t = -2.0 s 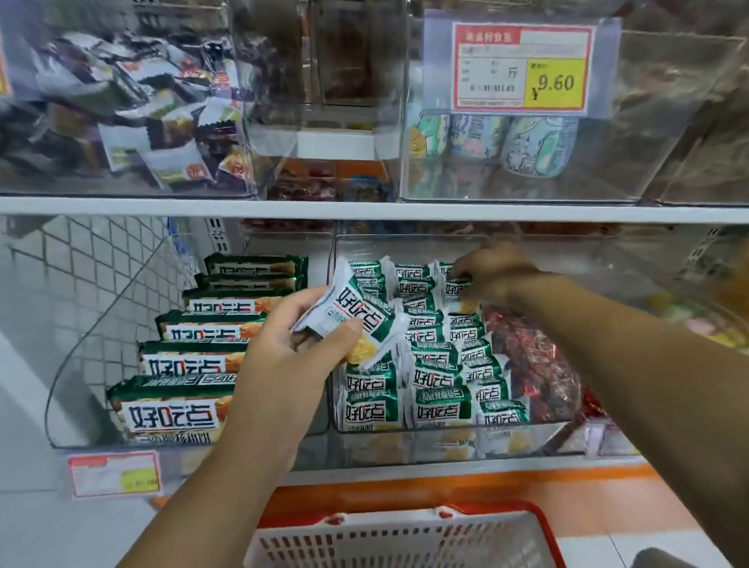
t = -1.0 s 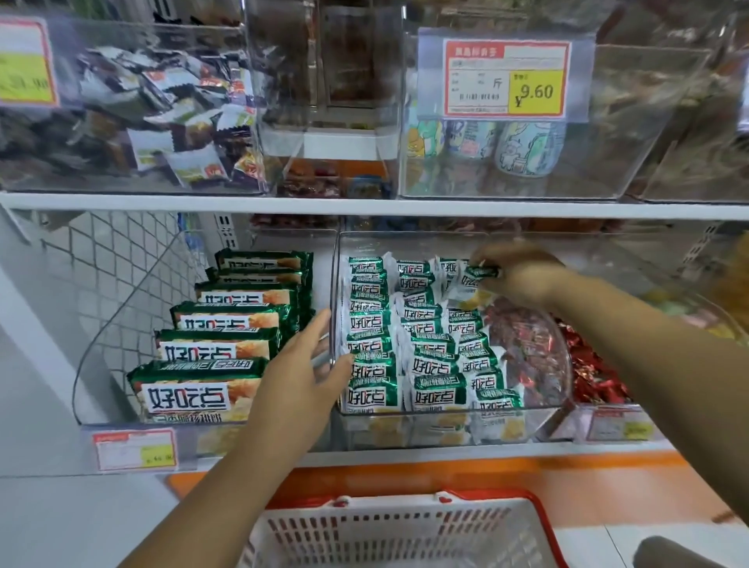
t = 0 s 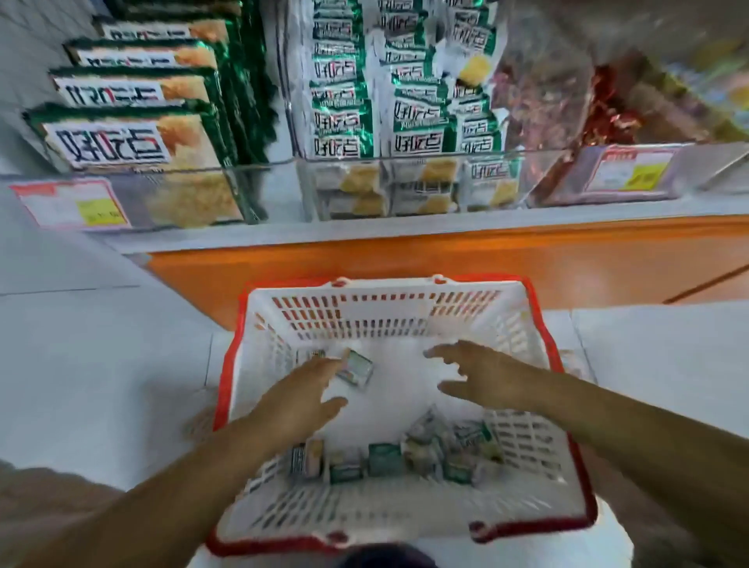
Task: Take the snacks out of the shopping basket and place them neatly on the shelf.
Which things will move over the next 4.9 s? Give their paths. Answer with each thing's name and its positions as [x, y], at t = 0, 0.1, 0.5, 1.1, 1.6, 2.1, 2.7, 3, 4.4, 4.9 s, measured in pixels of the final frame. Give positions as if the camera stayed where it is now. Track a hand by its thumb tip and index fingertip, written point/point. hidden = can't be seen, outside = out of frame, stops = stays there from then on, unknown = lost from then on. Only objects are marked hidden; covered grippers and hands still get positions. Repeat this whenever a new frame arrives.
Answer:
small green and white biscuit packet: [428, 429] [428, 429] [428, 429] [421, 377] [459, 280] [501, 114] [466, 61] [468, 38] [492, 27] [474, 56]
small green and white biscuit packet: [420, 456] [420, 456] [420, 456] [402, 386] [391, 277] [380, 127] [359, 78] [335, 63] [349, 41] [348, 34]
small green and white biscuit packet: [385, 459] [385, 459] [382, 451] [361, 380] [346, 251] [321, 52] [292, 5] outside outside outside
left hand: [347, 394]/[350, 361] [344, 424]/[344, 397] [379, 462]/[378, 434] [370, 382]/[360, 373] [394, 281]/[364, 244] [413, 112]/[309, 44] [374, 52]/[302, 23] [341, 40]/outside [363, 16]/outside [354, 25]/outside
right hand: [436, 382]/[424, 351] [439, 406]/[434, 380] [415, 459]/[430, 403] [408, 386]/[419, 373] [434, 296]/[440, 247] [516, 120]/[513, 44] [435, 133]/[442, 26] [472, 26]/[459, 16] [485, 47]/outside [471, 65]/[451, 13]

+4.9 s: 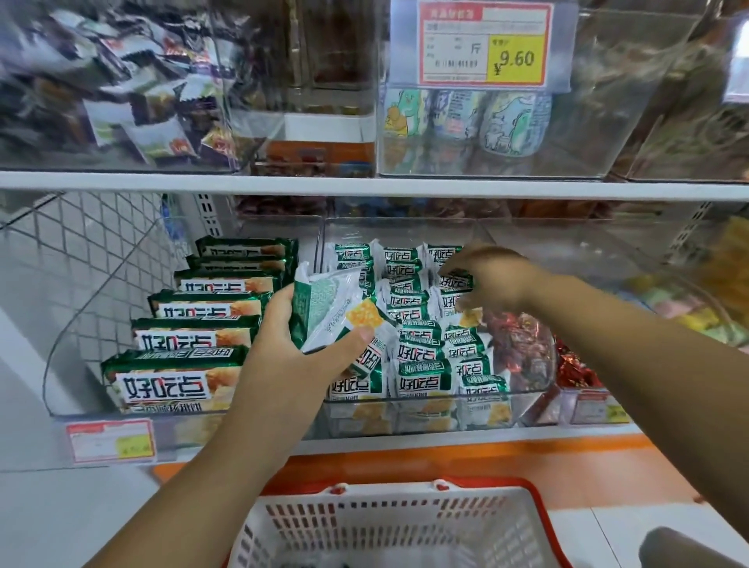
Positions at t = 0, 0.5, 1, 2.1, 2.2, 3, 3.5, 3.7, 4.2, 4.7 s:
small green and white biscuit packet: [365, 329] [383, 345] [383, 361] [464, 325] [464, 324] [471, 317] [471, 317] hidden hidden hidden
small green and white biscuit packet: [323, 308] [342, 314] [350, 326] [342, 329] [345, 330] [423, 385] [419, 382] [451, 346] [473, 342] [476, 346]
left hand: [371, 327]/[324, 283] [385, 340]/[348, 295] [405, 349]/[345, 288] [355, 331]/[333, 296] [356, 334]/[338, 299] [414, 373]/[416, 334] [422, 394]/[416, 342] [400, 370]/[391, 305] [330, 360]/[311, 299] [336, 443]/[346, 395]
right hand: [457, 305]/[439, 267] [392, 356]/[389, 325] [385, 363]/[386, 317] [463, 316]/[452, 288] [464, 315]/[457, 288] [446, 382]/[429, 350] [432, 394]/[426, 340] [458, 343]/[440, 292] [476, 331]/[458, 307] [488, 372]/[473, 348]

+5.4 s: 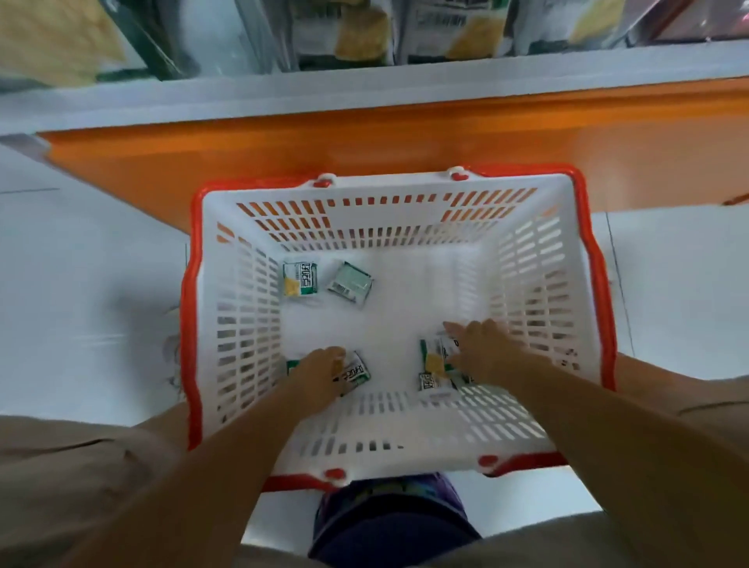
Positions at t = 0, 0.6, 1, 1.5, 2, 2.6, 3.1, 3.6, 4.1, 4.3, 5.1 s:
small green and white biscuit packet: [451, 347] [452, 342] [473, 330] [567, 261] outside outside outside hidden hidden hidden hidden
small green and white biscuit packet: [433, 356] [430, 348] [422, 314] [418, 197] hidden hidden hidden hidden outside outside outside
small green and white biscuit packet: [352, 371] [361, 369] [368, 298] [321, 194] hidden hidden hidden hidden hidden hidden hidden
left hand: [348, 377]/[342, 350] [363, 383]/[352, 356] [385, 311]/[354, 270] [456, 237]/[341, 119] unknown
right hand: [447, 356]/[446, 322] [443, 347]/[453, 336] [437, 302]/[449, 291] [494, 153]/[486, 150] outside outside unknown

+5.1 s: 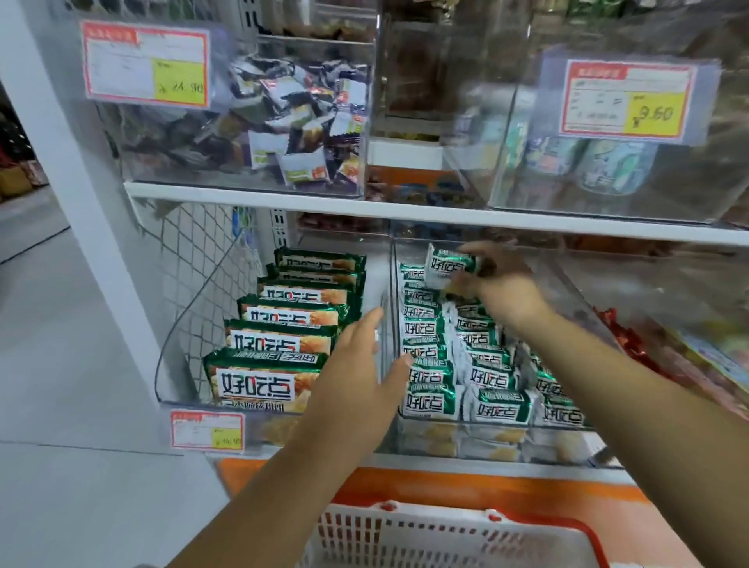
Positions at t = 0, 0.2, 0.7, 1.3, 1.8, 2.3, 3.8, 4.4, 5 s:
small green and white biscuit packet: [451, 269] [425, 253] [416, 250] stops
small green and white biscuit packet: outside outside outside outside outside hidden outside [481, 320] [419, 267]
small green and white biscuit packet: outside outside outside outside outside outside [448, 532] [386, 346] [369, 321]
small green and white biscuit packet: outside outside outside outside outside outside [402, 462] [342, 310] [330, 293]
left hand: [414, 348]/[383, 295] [404, 353]/[391, 304] [406, 358]/[393, 308] outside outside outside [473, 565]/[410, 427] [388, 355]/[361, 275] [371, 328]/[343, 260]
right hand: [449, 273]/[454, 250] [430, 255]/[433, 238] [441, 258]/[451, 230] outside outside outside outside/[493, 521] [483, 312]/[495, 299] [422, 258]/[428, 244]

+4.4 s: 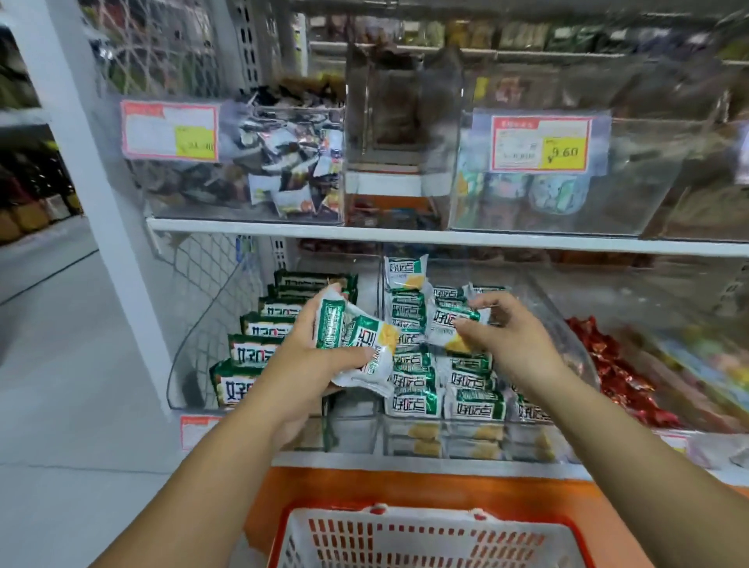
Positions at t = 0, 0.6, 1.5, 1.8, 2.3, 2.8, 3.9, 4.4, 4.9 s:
small green and white biscuit packet: [456, 327] [405, 281] [406, 274] stops
small green and white biscuit packet: [370, 350] [356, 328] [417, 288] [409, 291] stops
small green and white biscuit packet: [334, 322] [323, 306] [339, 312] [348, 316] [442, 281] [448, 278] hidden hidden hidden
left hand: [372, 357]/[347, 289] [358, 336]/[334, 278] [350, 323]/[346, 307] [357, 313]/[345, 303] [395, 324]/[368, 281] [391, 338]/[381, 302] outside outside outside
right hand: [457, 319]/[468, 307] [408, 274]/[414, 262] [420, 289]/[432, 290] [407, 292]/[432, 281] [446, 284]/[457, 278] [446, 281]/[454, 264] outside outside outside

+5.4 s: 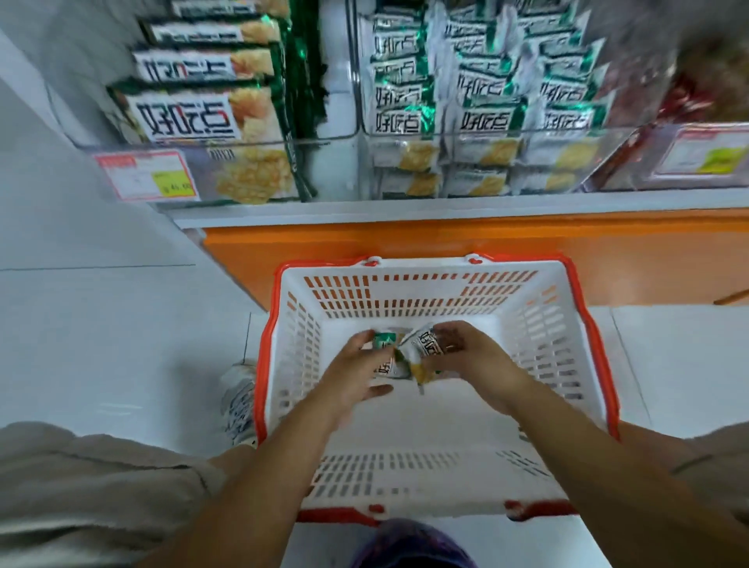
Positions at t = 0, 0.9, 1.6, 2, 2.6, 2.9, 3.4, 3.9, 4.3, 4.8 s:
small green and white biscuit packet: [424, 351] outside outside outside outside outside outside outside outside hidden
small green and white biscuit packet: [387, 354] outside outside outside outside outside outside outside outside outside
left hand: [396, 348]/[387, 334] outside outside outside [375, 9]/outside [373, 13]/outside [373, 14]/outside [372, 15]/outside [372, 17]/outside [371, 18]/outside
right hand: [419, 367]/[425, 336] outside outside outside outside outside outside outside outside outside

